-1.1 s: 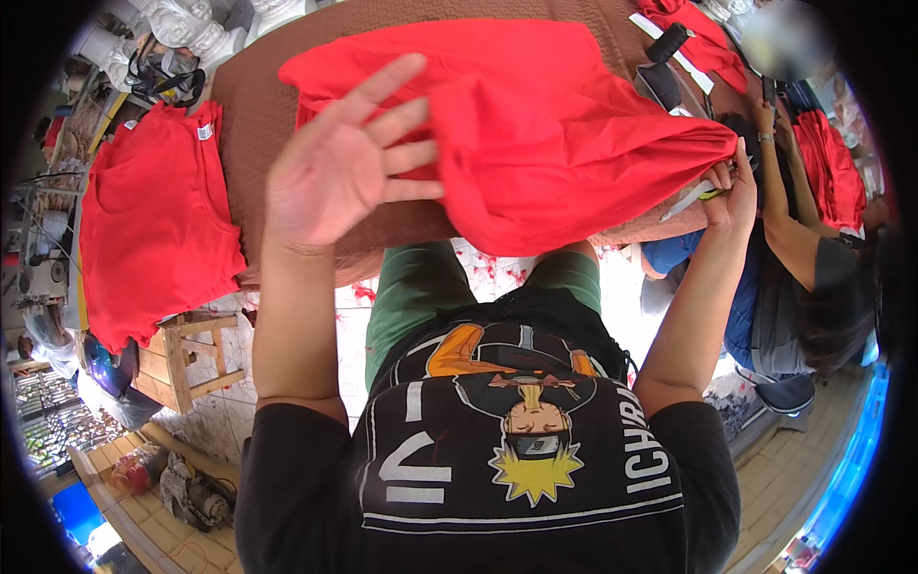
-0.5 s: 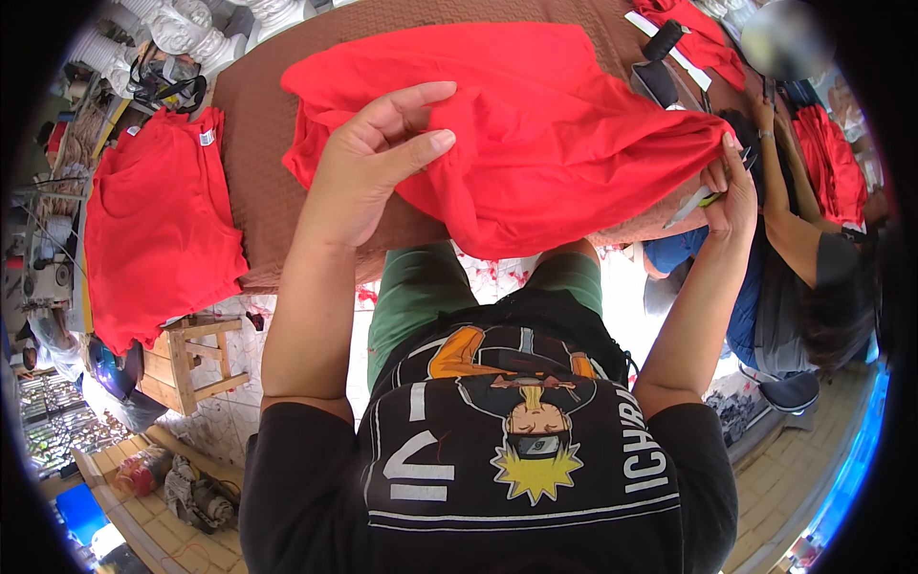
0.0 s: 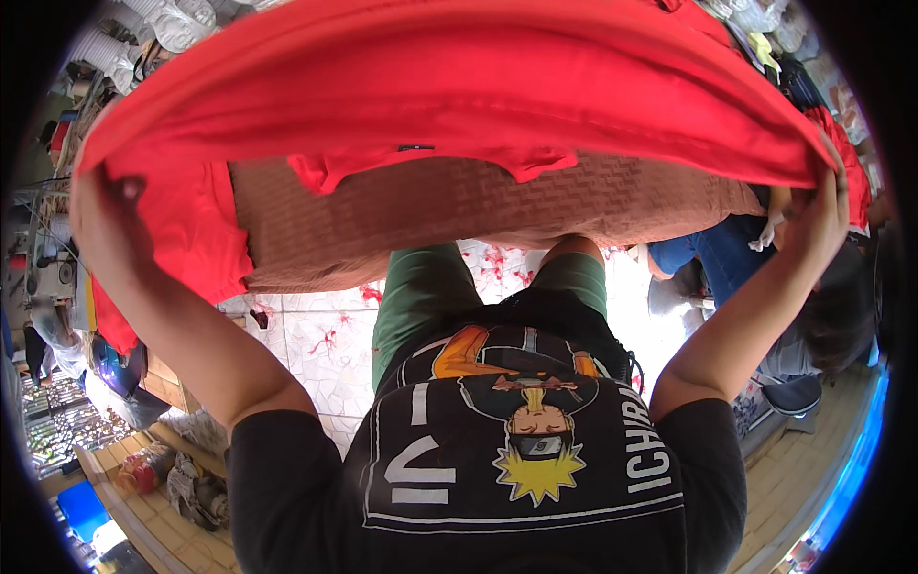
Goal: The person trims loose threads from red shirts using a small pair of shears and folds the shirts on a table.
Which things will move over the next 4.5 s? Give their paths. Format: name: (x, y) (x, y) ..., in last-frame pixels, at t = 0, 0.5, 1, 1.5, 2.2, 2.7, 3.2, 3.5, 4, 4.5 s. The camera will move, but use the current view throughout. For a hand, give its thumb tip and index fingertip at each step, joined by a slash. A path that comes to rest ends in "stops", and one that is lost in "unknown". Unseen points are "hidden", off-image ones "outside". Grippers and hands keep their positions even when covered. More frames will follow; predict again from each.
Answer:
red sleeveless shirt: (459, 86) (434, 97) (456, 113) (473, 148) (449, 130) (448, 124) (469, 126) (471, 127) (479, 122) (479, 124)
small thread shears: (703, 202) (708, 196) (713, 188) (637, 170) (506, 157) (543, 122) (585, 125) (593, 130) (621, 171) (666, 161)
left hand: (104, 137)/(117, 104) (330, 164)/(321, 125) (224, 181)/(238, 151) (322, 129)/(340, 122) (374, 153)/(375, 119) (395, 148)/(401, 123) (461, 152)/(461, 120) (429, 153)/(452, 136) (584, 342)/(609, 331) (342, 148)/(350, 122)
right hand: (816, 136)/(812, 118) (585, 153)/(576, 124) (781, 147)/(766, 134) (693, 348)/(656, 308) (467, 153)/(466, 125) (493, 112)/(496, 118) (536, 109)/(535, 119) (544, 118)/(546, 126) (642, 95)/(638, 95) (677, 101)/(672, 100)

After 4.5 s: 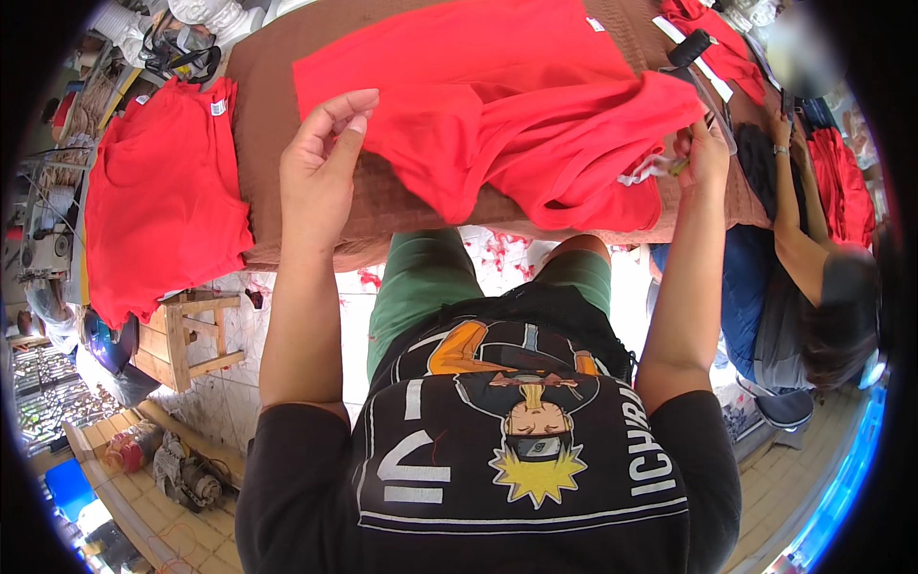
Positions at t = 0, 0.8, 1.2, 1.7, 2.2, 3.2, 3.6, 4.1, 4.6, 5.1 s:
red sleeveless shirt: (495, 112) (499, 118) (505, 104) (513, 112) (536, 120) (500, 59) (498, 7) (452, 41) (454, 75) (465, 89)
small thread shears: (678, 164) (627, 159) (596, 157) (592, 200) (709, 168) (664, 147) (740, 104) (722, 127) (700, 154) (667, 169)
left hand: (357, 123)/(366, 98) outside (573, 273)/(580, 280) (521, 164)/(525, 142) (539, 99)/(535, 86) (351, 93)/(339, 94) (166, 11)/outside unknown
right hand: (693, 105)/(689, 104) (675, 103)/(664, 88) (587, 152)/(581, 127) (585, 204)/(581, 174) (685, 173)/(692, 137) (651, 140)/(667, 123) (718, 81)/(729, 76) unknown

